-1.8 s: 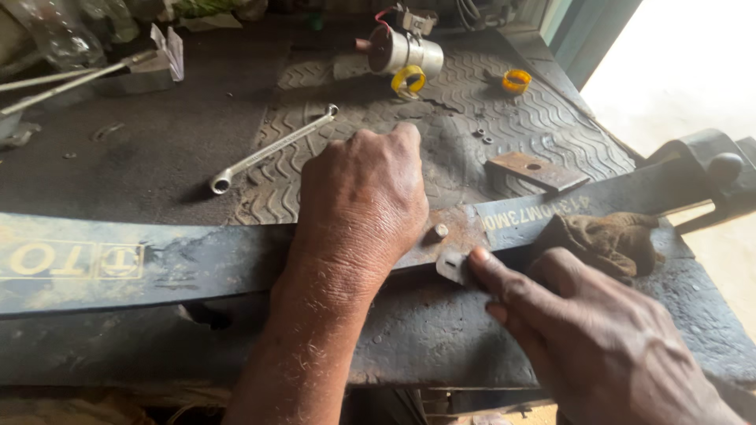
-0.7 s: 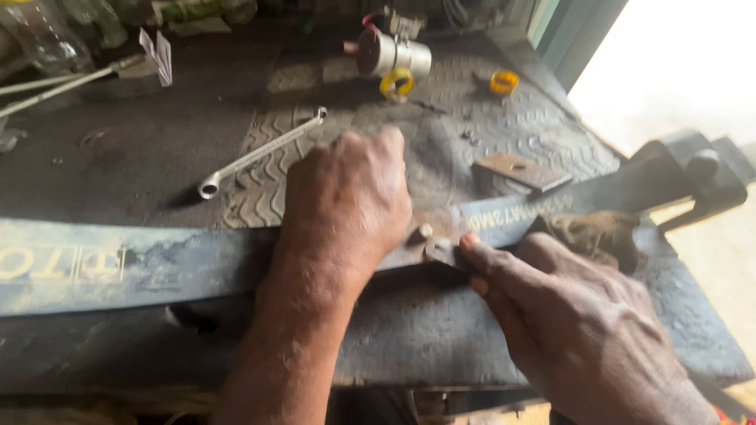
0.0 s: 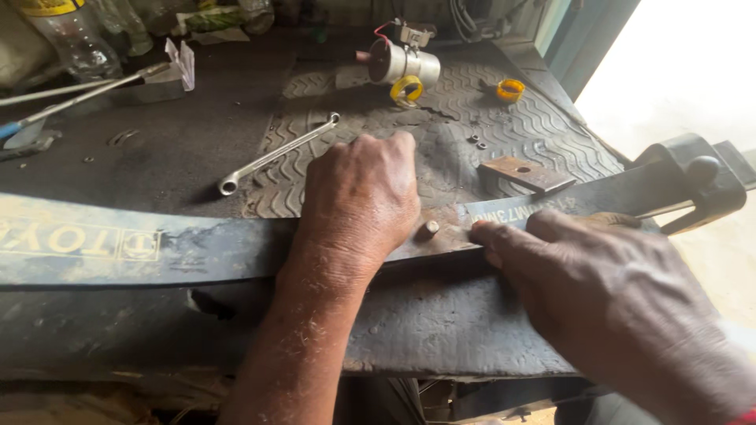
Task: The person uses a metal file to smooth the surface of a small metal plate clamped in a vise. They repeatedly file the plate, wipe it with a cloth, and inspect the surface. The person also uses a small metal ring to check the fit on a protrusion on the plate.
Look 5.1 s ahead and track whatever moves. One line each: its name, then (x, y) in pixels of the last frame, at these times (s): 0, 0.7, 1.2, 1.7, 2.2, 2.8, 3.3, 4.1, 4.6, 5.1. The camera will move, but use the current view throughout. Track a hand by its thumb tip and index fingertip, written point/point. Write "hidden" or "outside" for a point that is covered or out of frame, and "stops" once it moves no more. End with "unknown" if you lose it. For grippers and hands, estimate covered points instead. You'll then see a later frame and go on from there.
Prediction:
flat steel hacksaw blade: (475, 235) (463, 231) (449, 233) (444, 229) (447, 236) (450, 243) (464, 226) (458, 233) (671, 67) (501, 223)
left hand: (394, 167)/(395, 169) (400, 169)/(399, 167) (404, 161)/(398, 172) (397, 164)/(400, 166) (404, 166)/(402, 167) (410, 159)/(408, 168) (403, 168)/(404, 168) (408, 162)/(406, 173) (400, 165)/(403, 174) (401, 171)/(403, 172)
right hand: (515, 266)/(481, 227) (535, 256)/(496, 219) (512, 260)/(473, 208) (474, 217)/(512, 217) (526, 268)/(488, 223) (510, 261)/(473, 215) (519, 235)/(541, 224) (522, 250)/(477, 210) (486, 226)/(482, 218) (542, 245)/(513, 202)

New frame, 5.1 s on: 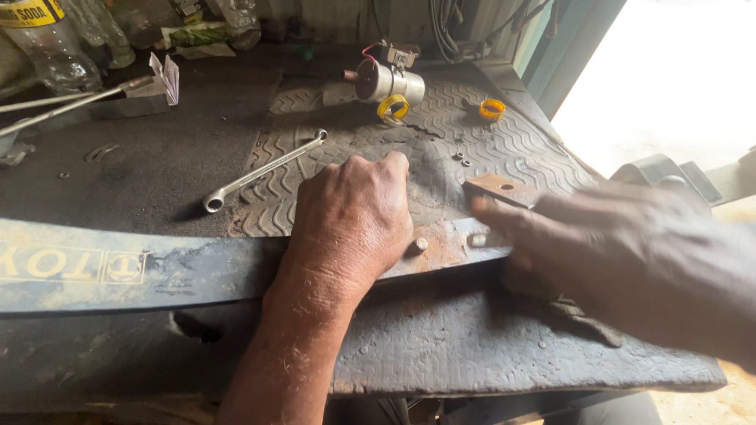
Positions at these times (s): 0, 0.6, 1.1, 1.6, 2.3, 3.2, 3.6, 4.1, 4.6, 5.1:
flat steel hacksaw blade: (484, 240) (685, 313) (705, 339) (704, 349) (452, 264) (435, 246) (432, 248) (652, 329) (659, 336) (662, 345)
curved Toyo leaf spring: (421, 248) (422, 248) (418, 254) (409, 249) stops
left hand: (386, 189)/(389, 189) (388, 186)/(389, 195) (386, 185)/(385, 201) (409, 117)/(397, 126) (441, 24)/(435, 23) (418, 195)/(430, 190) (417, 182)/(428, 181) (415, 183)/(419, 185) stops
right hand: (523, 261)/(496, 219) (493, 291)/(460, 242) (488, 287)/(460, 251) (477, 297)/(458, 251) (479, 293)/(458, 260) (475, 279)/(455, 248) (471, 285)/(448, 247) (471, 291)/(446, 250) (471, 297)/(447, 256) (470, 304)/(452, 265)

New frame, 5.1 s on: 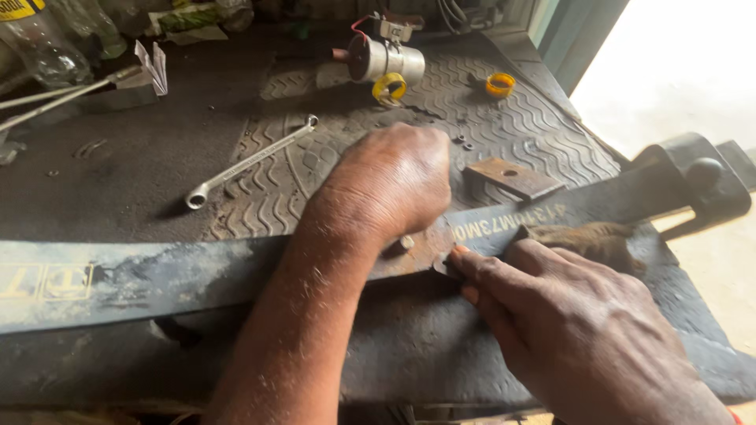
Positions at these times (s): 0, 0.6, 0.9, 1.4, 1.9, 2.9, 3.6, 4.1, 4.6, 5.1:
flat steel hacksaw blade: (706, 358) (694, 339) (687, 349) (439, 264) (683, 325) (680, 335) (710, 346) (454, 270) (702, 336) (454, 266)
curved Toyo leaf spring: (408, 247) (413, 261) (409, 261) (408, 254) (405, 249) (404, 258) (409, 261) (402, 262) (406, 260) (397, 258)
left hand: (422, 173)/(430, 176) (431, 183)/(439, 182) (429, 185)/(435, 184) (422, 174)/(423, 180) (426, 177)/(430, 185) (420, 184)/(428, 184) (429, 181)/(438, 182) (414, 182)/(416, 191) (424, 184)/(435, 180) (412, 179)/(413, 185)
right hand: (482, 303)/(464, 260) (475, 285)/(452, 253) (465, 287)/(446, 258) (462, 295)/(448, 258) (463, 278)/(450, 254) (469, 280)/(459, 260) (488, 276)/(476, 253) (470, 287)/(461, 261) (481, 268)/(466, 250) (476, 283)/(466, 257)

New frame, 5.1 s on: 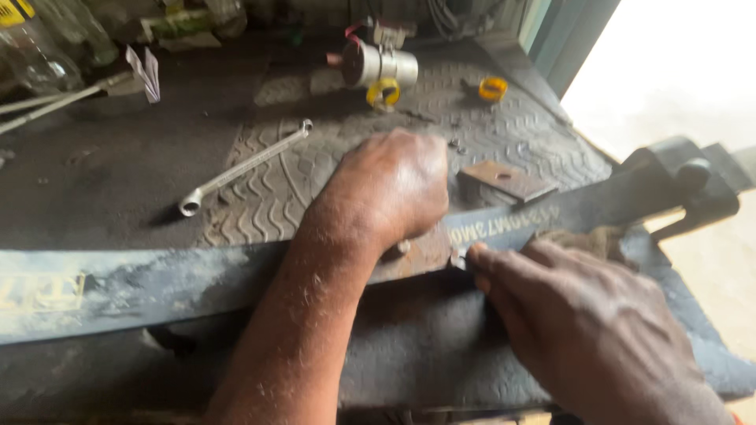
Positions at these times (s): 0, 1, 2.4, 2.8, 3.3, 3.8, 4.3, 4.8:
flat steel hacksaw blade: (461, 257) (714, 327) (669, 224) (682, 265) (670, 278) (668, 320) outside (732, 341)
dirty brown cloth: (581, 244) (581, 244) (628, 252) (504, 236) (332, 92) (390, 286) hidden hidden
curved Toyo leaf spring: (403, 250) (411, 246) (422, 251) (422, 251) (422, 251) (422, 251) (422, 251) (396, 242)
left hand: (418, 171)/(419, 178) (432, 167)/(439, 172) (636, 260)/(631, 248) (477, 246)/(492, 211) (300, 119)/(293, 94) (408, 313)/(401, 311) (624, 225)/(637, 224) (401, 302)/(335, 234)
right hand: (483, 275)/(472, 248) (487, 269)/(469, 246) (702, 267)/(690, 225) (702, 303)/(686, 262) (700, 316)/(679, 275) (698, 349)/(674, 301) (733, 349)/(721, 295) (501, 280)/(480, 241)

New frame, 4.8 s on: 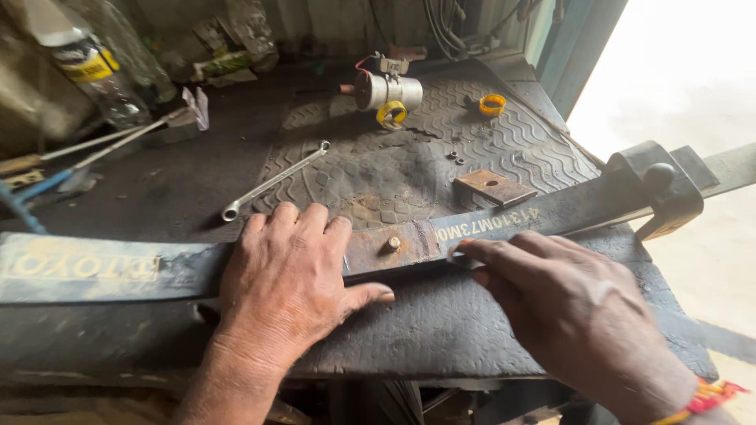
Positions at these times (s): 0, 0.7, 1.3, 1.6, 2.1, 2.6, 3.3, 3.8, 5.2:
flat steel hacksaw blade: (679, 328) (621, 296) (628, 312) (630, 298) (626, 296) (610, 297) (605, 309) (605, 290) (619, 321)
left hand: (396, 297)/(340, 239) (384, 302)/(328, 256) (380, 300)/(322, 254) (381, 303)/(320, 255) (381, 302)/(323, 257) (383, 298)/(328, 249) (380, 300)/(321, 252) stops
right hand: (482, 277)/(465, 244) (446, 266)/(438, 241) (442, 280)/(431, 260) (445, 278)/(432, 257) (443, 278)/(430, 259) (430, 269)/(416, 244) (421, 277)/(408, 248) (426, 268)/(417, 241) (434, 286)/(419, 257)

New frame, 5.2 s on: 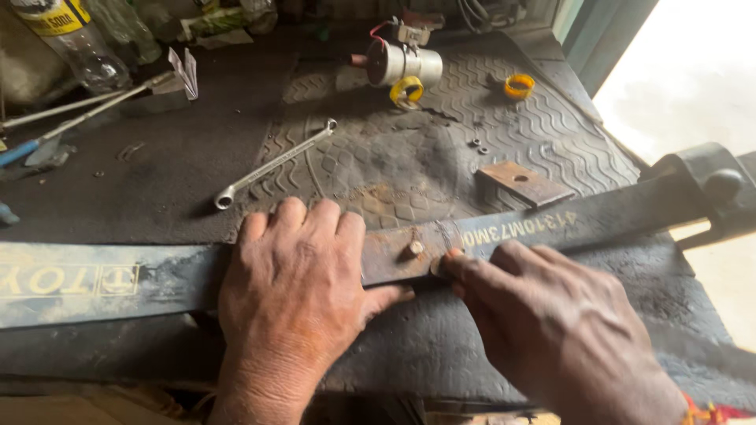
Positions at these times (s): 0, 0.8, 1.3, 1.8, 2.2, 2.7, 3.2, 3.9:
flat steel hacksaw blade: (685, 345) (686, 333) (689, 313) (691, 324) (723, 351) (695, 321) (703, 325) (688, 310)
right hand: (462, 289)/(445, 255) (458, 279)/(443, 254) (467, 259)/(450, 242) (458, 267)/(441, 245) (463, 276)/(451, 250) (473, 267)/(461, 250) (469, 264)/(456, 240) (466, 259)/(453, 232)

